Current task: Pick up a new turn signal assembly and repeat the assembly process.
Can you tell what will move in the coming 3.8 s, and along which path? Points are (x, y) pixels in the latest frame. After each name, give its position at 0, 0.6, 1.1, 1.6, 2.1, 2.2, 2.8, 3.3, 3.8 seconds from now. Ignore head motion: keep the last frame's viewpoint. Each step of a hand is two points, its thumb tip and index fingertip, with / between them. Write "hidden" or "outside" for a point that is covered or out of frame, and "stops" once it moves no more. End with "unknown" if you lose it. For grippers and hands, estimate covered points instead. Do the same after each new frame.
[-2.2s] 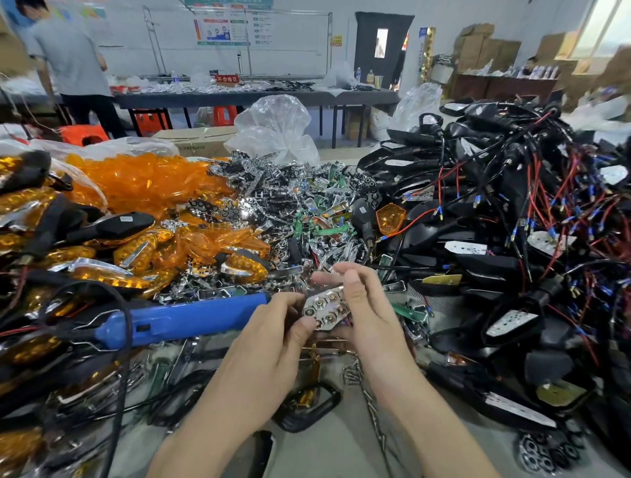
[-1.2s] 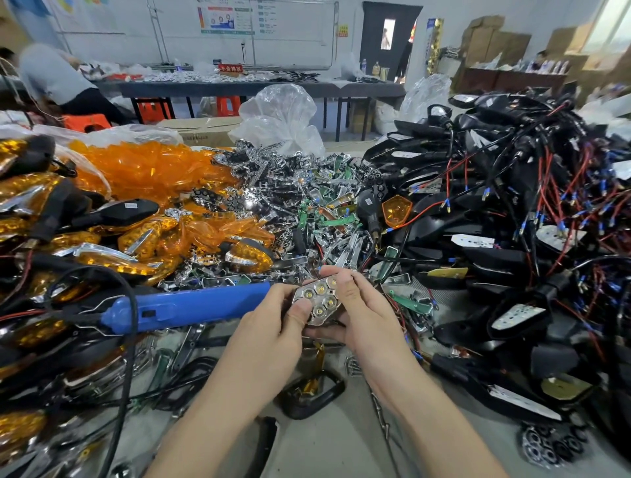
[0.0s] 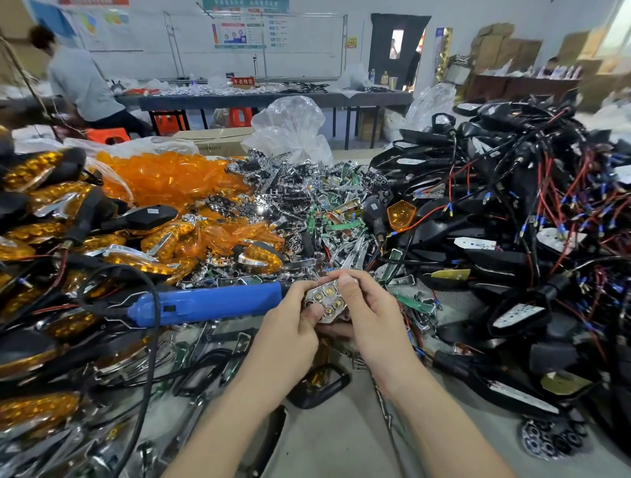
black turn signal housing with chrome LED reflector: (326, 300) (328, 301) (327, 299) (327, 299) (328, 299) (329, 298) (369, 273) stops
left hand: (318, 302)/(333, 292) (342, 311)/(342, 283) (326, 300)/(335, 279) (321, 296)/(332, 281) (324, 300)/(327, 283) (325, 298)/(329, 281) (303, 301)/(302, 304) (298, 299)/(300, 321) (296, 294)/(298, 310)
right hand: (342, 276)/(325, 280) (345, 277)/(329, 280) (343, 276)/(326, 280) (346, 271)/(325, 279) (347, 271)/(323, 280) (349, 268)/(324, 277) (404, 249)/(373, 252) (395, 250)/(370, 250) (368, 268)/(362, 254)

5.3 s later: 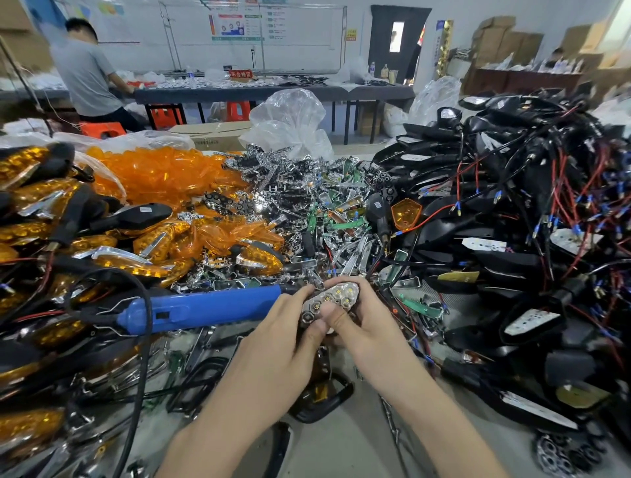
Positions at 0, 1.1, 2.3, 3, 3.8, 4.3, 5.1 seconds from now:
black turn signal housing with chrome LED reflector: (330, 303) (328, 308) (361, 282) (377, 278) (366, 275) (344, 294) (343, 295)
left hand: (327, 320)/(320, 278) (316, 307)/(316, 278) (308, 303)/(311, 278) (305, 309)/(305, 313) (282, 293)/(292, 319) (320, 304)/(325, 291) (323, 304)/(338, 287)
right hand: (322, 303)/(321, 286) (341, 283)/(320, 288) (380, 258)/(362, 258) (396, 251)/(377, 257) (386, 258)/(361, 251) (365, 264)/(336, 267) (363, 262)/(341, 267)

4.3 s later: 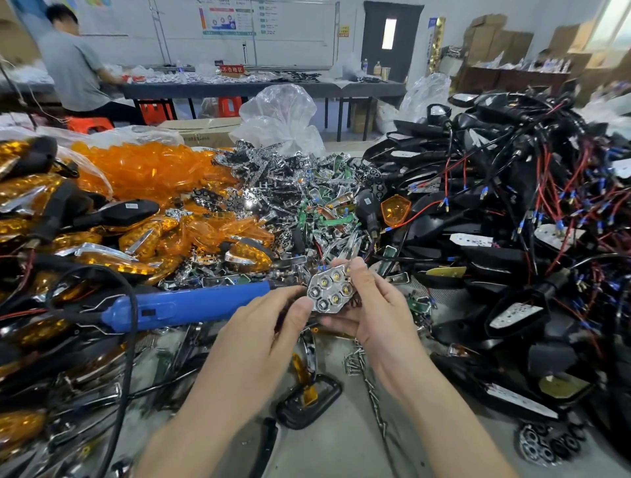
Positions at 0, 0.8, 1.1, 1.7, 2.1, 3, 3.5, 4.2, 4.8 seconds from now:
black turn signal housing with chrome LED reflector: (332, 289) (331, 290) (334, 286) (333, 285) (333, 285) (326, 295) (325, 296) (373, 275) (374, 277)
left hand: (307, 299)/(314, 286) (311, 299)/(326, 282) (305, 298)/(322, 285) (308, 304)/(318, 283) (311, 300)/(327, 286) (302, 294)/(325, 306) (298, 293)/(323, 294) (357, 381)/(363, 338) (353, 358)/(341, 347)
right hand: (353, 259)/(325, 262) (351, 257)/(329, 262) (371, 255)/(324, 258) (371, 255)/(325, 255) (366, 248)/(323, 251) (347, 261)/(320, 259) (347, 264)/(318, 263) (369, 259)/(368, 256) (373, 260)/(373, 255)

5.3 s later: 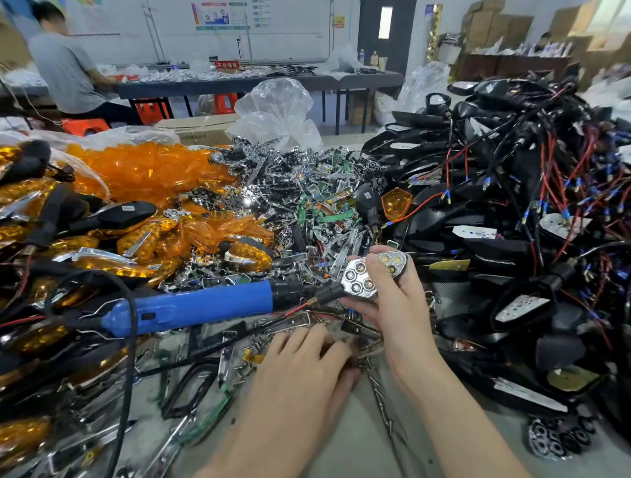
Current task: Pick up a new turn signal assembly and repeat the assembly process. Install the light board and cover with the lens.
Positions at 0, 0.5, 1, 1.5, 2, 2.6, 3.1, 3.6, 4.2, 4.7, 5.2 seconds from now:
black turn signal housing with chrome LED reflector: (371, 274) (367, 275) (369, 275) (369, 273) (368, 279) (365, 274) (362, 276) (348, 289) (345, 291) (365, 291) (362, 292)
amber lens cover: hidden hidden hidden (263, 245) (285, 259) (307, 290) (313, 294) (333, 295) (335, 299) (368, 280) (365, 282)
left hand: (357, 373)/(346, 371) (330, 336)/(332, 331) (253, 215)/(246, 203) (262, 242)/(263, 227) (323, 271)/(292, 226) (345, 311)/(308, 265) (350, 318)/(319, 263) (355, 323)/(336, 263) (347, 324)/(341, 265) (345, 316)/(326, 274) (348, 313)/(338, 281)
right hand: (368, 257)/(368, 251) (362, 259)/(364, 253) (362, 256)/(366, 253) (362, 256)/(361, 251) (360, 260)/(358, 251) (357, 266)/(355, 249) (354, 270)/(352, 251) (357, 265)/(335, 260) (349, 271)/(337, 273) (382, 250)/(362, 263) (379, 256)/(353, 272)

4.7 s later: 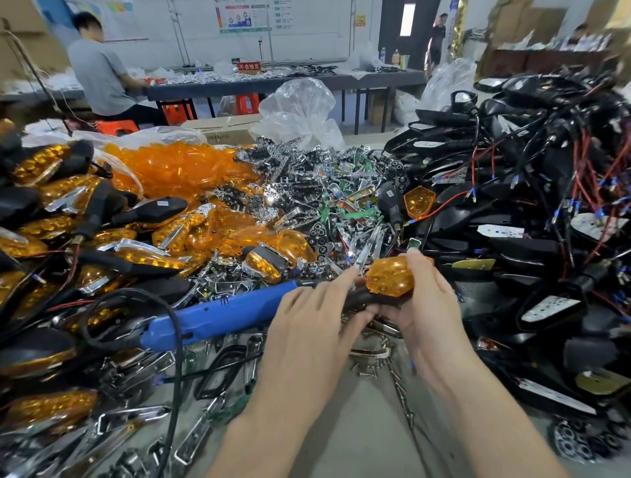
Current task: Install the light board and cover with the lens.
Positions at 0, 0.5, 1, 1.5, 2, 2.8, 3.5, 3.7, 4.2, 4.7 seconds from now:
black turn signal housing with chrome LED reflector: (388, 287) (386, 288) (380, 281) (370, 279) (367, 272) (363, 275) (362, 272) (362, 273) (359, 274) (351, 266)
amber lens cover: (391, 276) (389, 278) (379, 277) (369, 276) (370, 277) (366, 278) (366, 276) (365, 276) (361, 278) (352, 271)
left hand: (369, 310)/(350, 269) (372, 307)/(362, 276) (354, 290)/(363, 272) (346, 283)/(351, 254) (361, 291)/(338, 256) (348, 290)/(340, 253) (343, 290)/(339, 253) (339, 293)/(337, 255) (347, 287)/(339, 250) (335, 277)/(335, 247)
right hand: (406, 248)/(386, 260) (403, 253)/(376, 269) (392, 253)/(373, 259) (386, 246)/(368, 243) (378, 269)/(364, 243) (370, 274)/(366, 252) (372, 271)/(361, 243) (366, 271)/(360, 249) (354, 276)/(360, 250) (370, 254)/(350, 243)

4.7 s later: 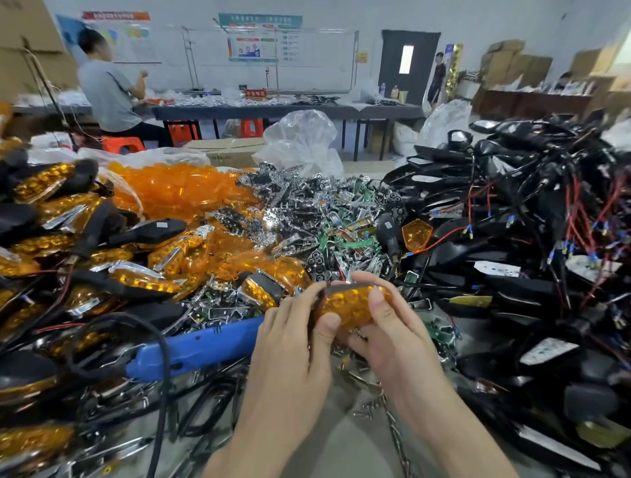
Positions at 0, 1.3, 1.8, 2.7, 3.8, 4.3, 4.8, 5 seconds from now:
black turn signal housing with chrome LED reflector: (349, 303) (349, 314) (345, 309) (329, 309) (328, 331) (362, 350) (359, 352) (356, 351)
amber lens cover: (350, 307) (350, 302) (347, 298) hidden (332, 336) (364, 350) (359, 350) (356, 349)
left hand: (333, 314)/(333, 282) (346, 333)/(346, 291) (333, 327)/(339, 286) (304, 312)/(319, 282) (357, 336)/(335, 316) (355, 324)/(377, 305) (378, 329)/(383, 304) (370, 326)/(381, 305)
right hand: (368, 291)/(349, 278) (364, 307)/(355, 289) (358, 304)/(351, 282) (353, 306)/(337, 272) (360, 299)/(322, 293) (367, 305)/(350, 328) stops

